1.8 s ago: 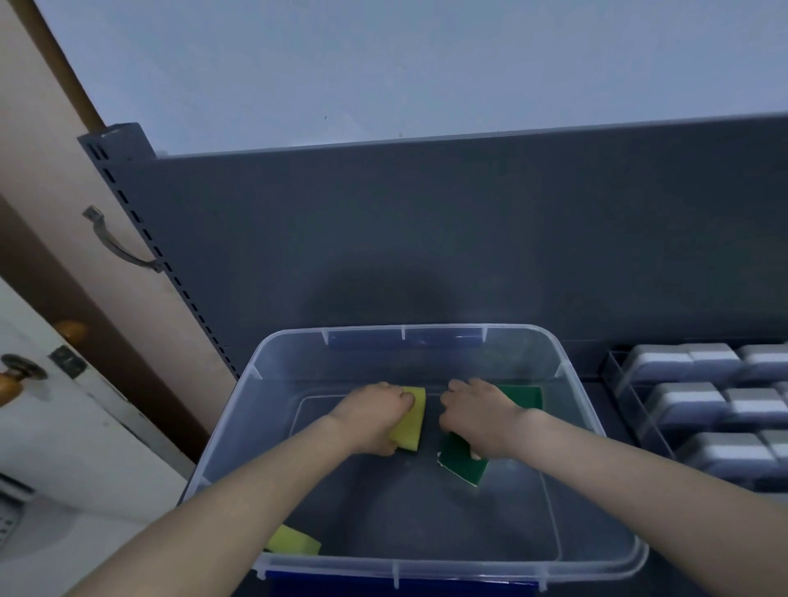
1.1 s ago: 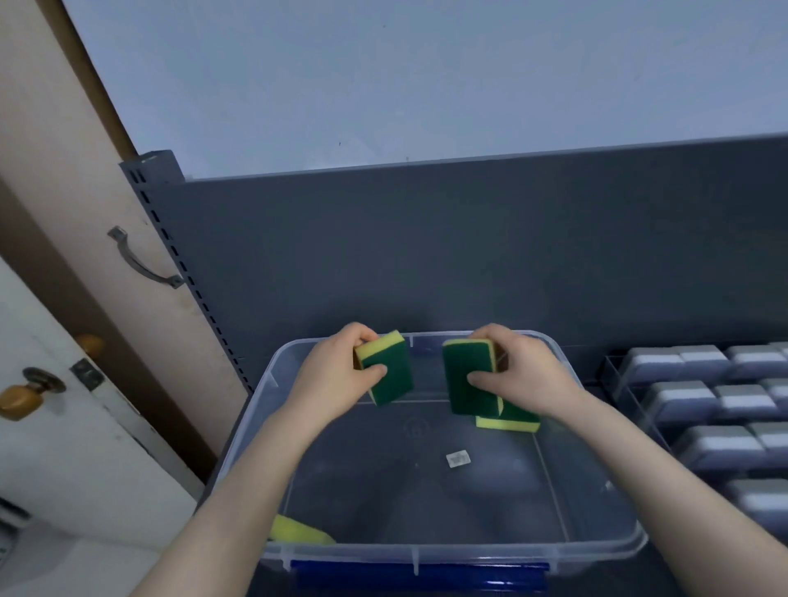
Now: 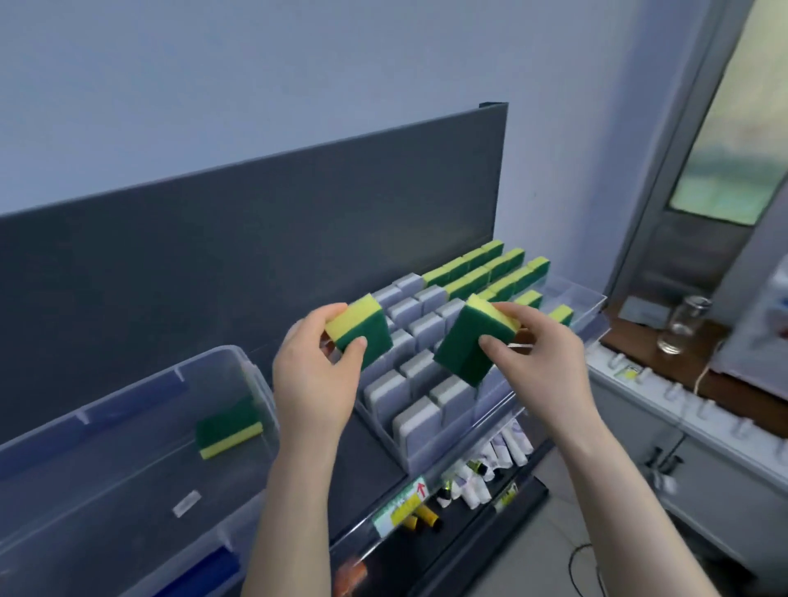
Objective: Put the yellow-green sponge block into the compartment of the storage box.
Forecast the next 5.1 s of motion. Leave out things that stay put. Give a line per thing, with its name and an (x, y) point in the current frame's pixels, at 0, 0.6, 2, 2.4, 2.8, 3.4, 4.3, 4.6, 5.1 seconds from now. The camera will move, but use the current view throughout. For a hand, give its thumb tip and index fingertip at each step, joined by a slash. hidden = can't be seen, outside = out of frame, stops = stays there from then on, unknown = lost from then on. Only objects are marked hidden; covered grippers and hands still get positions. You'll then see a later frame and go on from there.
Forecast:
yellow-green sponge: (361, 329) (600, 296) (567, 225) (572, 243) (572, 260) (562, 275) (572, 270) (576, 268) hidden
yellow-green sponge: (475, 340) (663, 313) (583, 229) (583, 245) (588, 251) (576, 268) (598, 249) hidden hidden
left hand: (357, 338)/(346, 303) (556, 310)/(544, 282) (549, 251)/(538, 236) (555, 268)/(548, 252) (556, 279)/(547, 268) (547, 294)/(535, 281) (488, 310)/(463, 300) (430, 367)/(403, 357) (247, 510)/(215, 484)
right hand: (484, 337)/(489, 302) (653, 319)/(651, 288) (573, 243)/(563, 227) (570, 262)/(561, 246) (571, 264)/(557, 259) (566, 280)/(550, 280) (514, 281)/(489, 276) (465, 315)/(439, 311) (359, 397)/(331, 396)

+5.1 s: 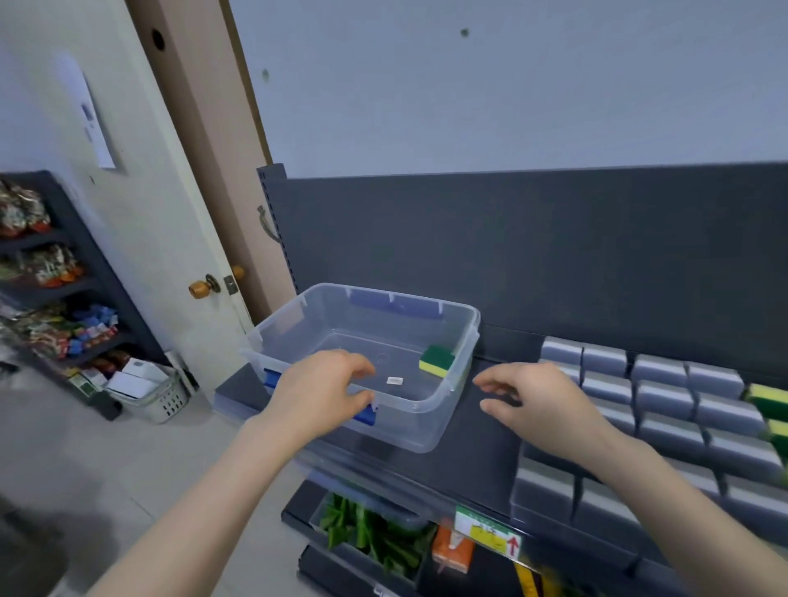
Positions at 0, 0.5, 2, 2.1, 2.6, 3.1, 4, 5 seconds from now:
yellow-green sponge: hidden hidden (288, 380) (295, 379) (305, 375) (329, 329) (360, 280) (732, 563)
yellow-green sponge: (437, 361) (437, 361) (450, 374) (450, 375) (412, 362) (408, 336) (443, 328) outside
left hand: (374, 387)/(377, 363) (315, 340)/(317, 328) (288, 370)/(307, 364) (306, 361)/(315, 358) (306, 377)/(333, 359) (333, 334)/(339, 318) (372, 293)/(371, 270) (734, 568)/(751, 514)
right hand: (485, 398)/(470, 380) (406, 348)/(399, 337) (431, 346)/(421, 356) (428, 345)/(420, 354) (399, 340)/(391, 334) (393, 316)/(395, 303) (420, 317)/(434, 294) outside

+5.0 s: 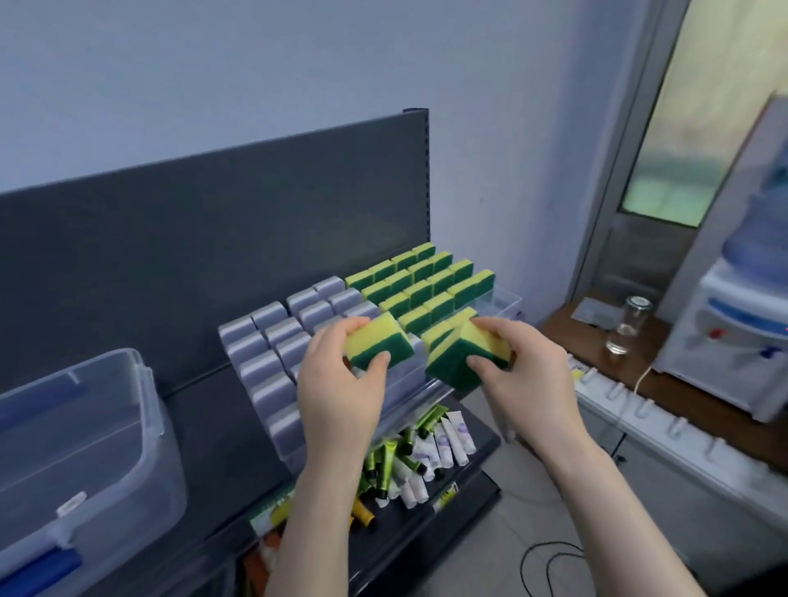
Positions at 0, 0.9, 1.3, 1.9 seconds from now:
yellow-green sponge: (378, 342) (480, 261) (478, 258) (490, 272)
yellow-green sponge: (468, 357) (535, 281) (520, 267) (516, 274)
left hand: (382, 348)/(371, 317) (480, 270)/(468, 251) (478, 265)/(465, 245) (492, 279)/(482, 263)
right hand: (472, 359)/(472, 319) (539, 284)/(538, 260) (525, 270)/(522, 251) (520, 278)/(509, 263)

